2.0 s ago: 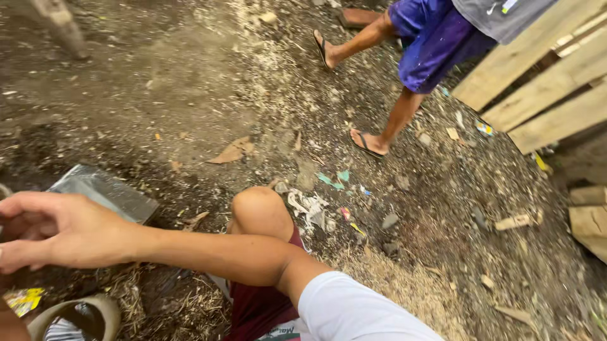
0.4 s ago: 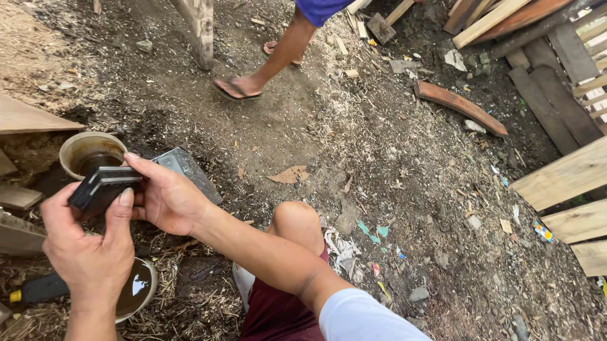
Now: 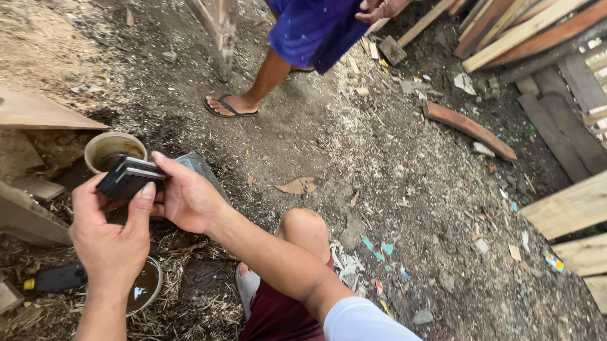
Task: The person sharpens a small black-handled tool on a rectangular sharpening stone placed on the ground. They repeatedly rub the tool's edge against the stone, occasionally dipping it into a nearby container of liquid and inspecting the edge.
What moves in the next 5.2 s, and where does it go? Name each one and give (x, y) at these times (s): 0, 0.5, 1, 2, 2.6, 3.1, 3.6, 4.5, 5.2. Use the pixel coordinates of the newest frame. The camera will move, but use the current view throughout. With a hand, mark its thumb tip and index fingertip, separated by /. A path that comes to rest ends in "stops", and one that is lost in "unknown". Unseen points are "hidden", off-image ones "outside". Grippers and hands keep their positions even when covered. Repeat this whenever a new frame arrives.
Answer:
black blade holder with metal blades: (130, 178) (79, 180) (49, 212) (118, 279) (151, 239) (179, 194) (169, 201) (181, 227) (155, 198)
left hand: (143, 181)/(108, 174) (81, 185)/(66, 179) (35, 199)/(47, 187) (133, 276)/(115, 276) (156, 257)/(144, 247) (167, 200)/(169, 180) (186, 205)/(159, 198) (171, 207)/(154, 202) (171, 203)/(154, 198)
right hand: (147, 148)/(123, 160) (135, 171)/(108, 196) (179, 168)/(172, 171) (171, 214)/(169, 224) (160, 219)/(143, 232) (180, 182)/(175, 174) (189, 204)/(184, 193) (185, 217)/(174, 205) (178, 206)/(166, 193)

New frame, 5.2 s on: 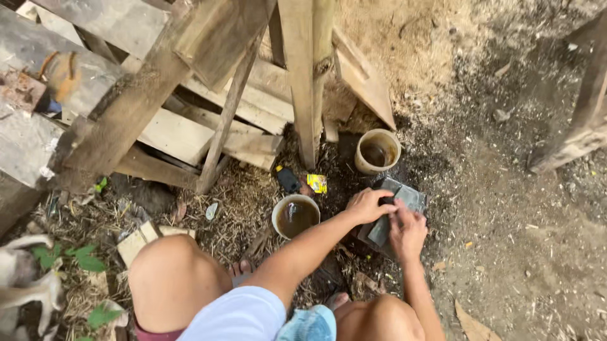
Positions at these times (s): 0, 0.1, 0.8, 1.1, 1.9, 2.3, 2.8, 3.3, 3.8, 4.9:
black blade holder with metal blades: (387, 201) (379, 219) (407, 201) (372, 252) (388, 225) (384, 230) (389, 221) (390, 234) (390, 241) (407, 208)
left hand: (390, 215)/(386, 200) (388, 224)/(385, 209) (405, 218)/(399, 203) (391, 239)/(386, 224) (397, 229)/(393, 215) (402, 229)/(397, 215) (399, 227)/(394, 211) (404, 234)/(399, 221) (404, 231)/(399, 218) (405, 224)/(399, 209)
right hand: (390, 221)/(396, 206) (386, 228)/(391, 214) (401, 224)/(404, 211) (392, 242)/(394, 231) (392, 234)/(398, 220) (396, 235)/(402, 220) (396, 227)/(402, 213) (402, 232)/(407, 218) (397, 236)/(405, 221) (398, 231)/(404, 219)

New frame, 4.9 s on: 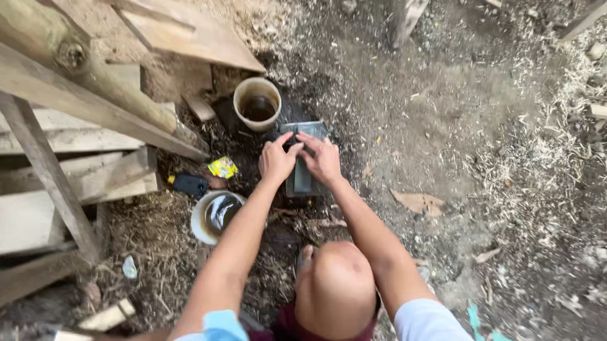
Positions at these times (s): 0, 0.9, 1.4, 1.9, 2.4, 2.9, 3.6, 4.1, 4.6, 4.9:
black blade holder with metal blades: (294, 143) (295, 143) (292, 136) (286, 142) (295, 154) (295, 169) (295, 145) (291, 130) (292, 145) (285, 149)
right hand: (300, 168)/(298, 154) (305, 161)/(301, 148) (304, 160)/(300, 145) (298, 160)/(294, 146) (303, 165)/(302, 150) (301, 168)/(299, 152) (306, 164)/(304, 149) (298, 154)/(296, 139) (303, 161)/(301, 148) (300, 166)/(298, 152)

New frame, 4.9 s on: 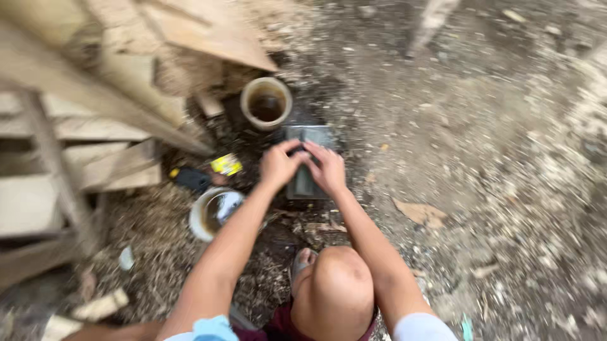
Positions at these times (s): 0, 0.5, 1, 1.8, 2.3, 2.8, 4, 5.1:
black blade holder with metal blades: (298, 151) (314, 138) (305, 148) (305, 118) (305, 103) (301, 154) (305, 132) (299, 172)
left hand: (310, 165)/(300, 152) (317, 158)/(309, 143) (316, 160)/(306, 146) (316, 137)/(307, 123) (313, 125)/(302, 112) (312, 165)/(302, 151) (314, 150)/(304, 135) (309, 171)/(299, 157)
right hand: (311, 170)/(310, 155) (317, 165)/(315, 149) (314, 166)/(314, 150) (318, 147)/(316, 131) (313, 132)/(311, 116) (312, 170)/(312, 154) (313, 156)/(313, 141) (307, 177)/(308, 161)

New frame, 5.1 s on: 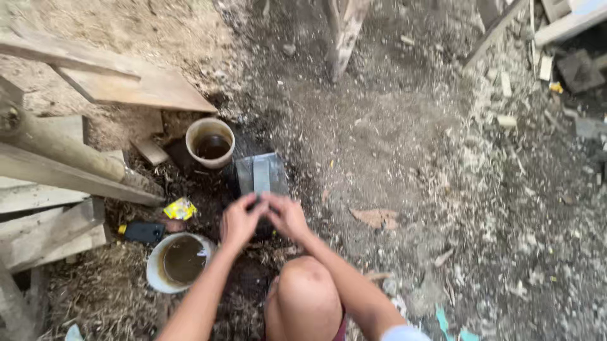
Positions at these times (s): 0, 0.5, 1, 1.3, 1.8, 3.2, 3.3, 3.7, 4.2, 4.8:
black blade holder with metal blades: (255, 204) (256, 224) (252, 223) (251, 192) (251, 218) (251, 225) (247, 188) (250, 206) (253, 186) (248, 173)
left hand: (264, 201)/(252, 190) (265, 206)/(254, 197) (262, 207)/(251, 196) (261, 196)/(249, 185) (260, 211)/(250, 201) (261, 212)/(250, 199) (258, 199)/(247, 187) (257, 200)/(247, 189) (263, 190)/(252, 180) (260, 186)/(248, 175)
right hand: (264, 207)/(261, 191) (264, 212)/(261, 196) (260, 212)/(256, 196) (260, 203)/(257, 188) (258, 215)/(256, 199) (260, 215)/(254, 202) (259, 203)/(255, 189) (259, 206)/(255, 192) (270, 198)/(261, 186) (264, 191)/(256, 178)

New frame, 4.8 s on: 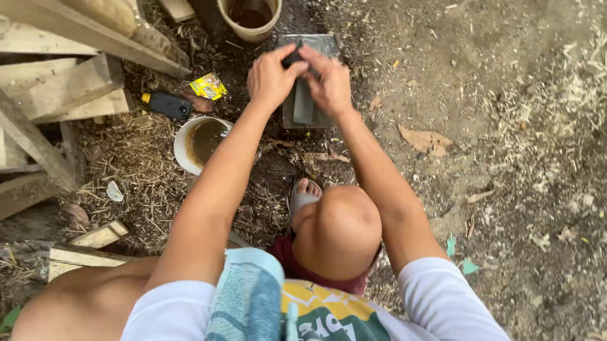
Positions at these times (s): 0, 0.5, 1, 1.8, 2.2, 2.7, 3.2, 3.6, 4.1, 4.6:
black blade holder with metal blades: (294, 59) (292, 78) (289, 105) (280, 75) (281, 69) (283, 81) (291, 116) (292, 104) (294, 115) (296, 125)
left hand: (306, 80)/(294, 61) (304, 92)/(293, 74) (301, 98)/(290, 80) (294, 92)/(281, 74) (293, 91)/(281, 73) (295, 96)/(283, 78) (304, 109)/(291, 92) (305, 106)/(293, 89) (306, 110)/(294, 93) (308, 107)/(295, 88)
right hand: (308, 86)/(303, 67) (305, 98)/(302, 80) (303, 109)/(298, 90) (295, 96)/(289, 79) (295, 95)/(291, 80) (298, 100)/(292, 82) (304, 113)/(299, 97) (305, 111)/(301, 94) (306, 113)/(302, 95) (310, 115)/(305, 96)

